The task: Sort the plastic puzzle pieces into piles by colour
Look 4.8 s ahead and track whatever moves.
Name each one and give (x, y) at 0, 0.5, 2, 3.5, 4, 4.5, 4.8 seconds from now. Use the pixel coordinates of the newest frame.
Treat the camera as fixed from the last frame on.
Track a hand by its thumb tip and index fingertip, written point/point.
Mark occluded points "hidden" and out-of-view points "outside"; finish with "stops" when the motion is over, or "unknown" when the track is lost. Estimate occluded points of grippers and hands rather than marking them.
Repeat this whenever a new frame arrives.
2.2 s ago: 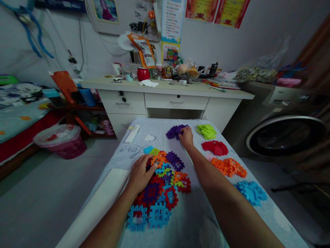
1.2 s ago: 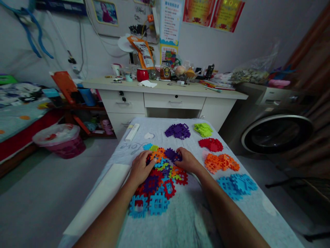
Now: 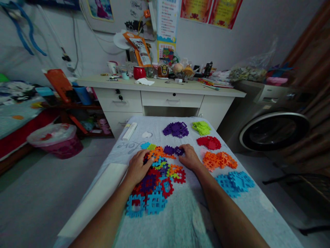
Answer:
purple puzzle piece: (178, 151) (183, 139) hidden hidden hidden hidden hidden
small purple square puzzle piece: (169, 150) (169, 150) (169, 150) (176, 147) (175, 147) (176, 147) (176, 140)
right hand: (180, 156)/(179, 149) (181, 140)/(183, 138) (173, 151)/(175, 144) (175, 149)/(177, 141) (174, 151)/(176, 142) (176, 151)/(177, 142) (176, 144)/(176, 137)

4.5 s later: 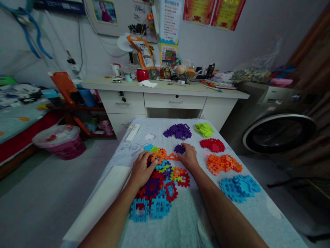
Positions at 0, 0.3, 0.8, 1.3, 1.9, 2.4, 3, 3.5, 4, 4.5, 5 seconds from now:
small purple square puzzle piece: (179, 149) (179, 142) (179, 135) (177, 135) hidden hidden hidden hidden hidden hidden hidden
lime green puzzle piece: (155, 149) (155, 149) (155, 149) (155, 149) (155, 149) (164, 143) (178, 146) (179, 143) (204, 123) stops
right hand: (179, 153)/(181, 144) (179, 146)/(179, 140) (180, 139)/(179, 134) (181, 139)/(178, 133) (165, 151)/(157, 147) (168, 142)/(166, 142) (181, 150)/(179, 142) (181, 148)/(180, 140) (202, 124)/(206, 122) (205, 127)/(209, 125) (204, 126)/(206, 123)

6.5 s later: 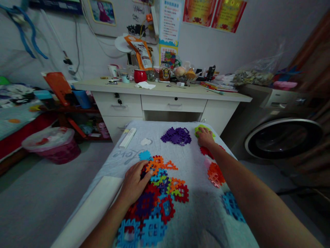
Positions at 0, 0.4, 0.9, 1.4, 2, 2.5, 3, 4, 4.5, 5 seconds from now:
right hand: (200, 138)/(196, 133) (200, 138)/(195, 134) (199, 139)/(195, 134) (198, 138)/(193, 134) (178, 132)/(185, 130) (200, 133)/(204, 130) (205, 142)/(207, 137) (193, 139)/(194, 137) (172, 168)/(169, 164) (178, 162)/(176, 162)

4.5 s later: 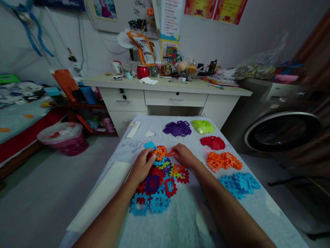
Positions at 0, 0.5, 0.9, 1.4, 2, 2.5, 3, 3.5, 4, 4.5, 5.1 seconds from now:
orange triangular puzzle piece: (173, 154) (177, 151) (180, 152) (220, 155) (226, 157) hidden hidden hidden hidden hidden hidden
orange puzzle piece: (178, 169) (178, 169) (178, 169) (178, 169) (178, 169) (178, 169) (178, 169) (178, 169) (179, 169) (225, 158) (223, 160)
left hand: (154, 155)/(154, 149) (156, 157)/(155, 151) (155, 157)/(155, 152) (156, 157)/(155, 153) (156, 158)/(156, 154) (155, 157)/(154, 152) (147, 154)/(150, 150) (141, 154)/(144, 150) (145, 154)/(146, 151) (144, 152)/(144, 149) (128, 179)/(124, 169)
right hand: (174, 156)/(172, 153) (180, 150)/(178, 151) (181, 156)/(181, 152) (219, 158)/(218, 151) (223, 162)/(225, 157) (216, 157)/(216, 153) (188, 165)/(186, 160) (187, 169)/(183, 163) (184, 169)/(181, 168) (227, 158)/(225, 157) (225, 159)/(224, 159)

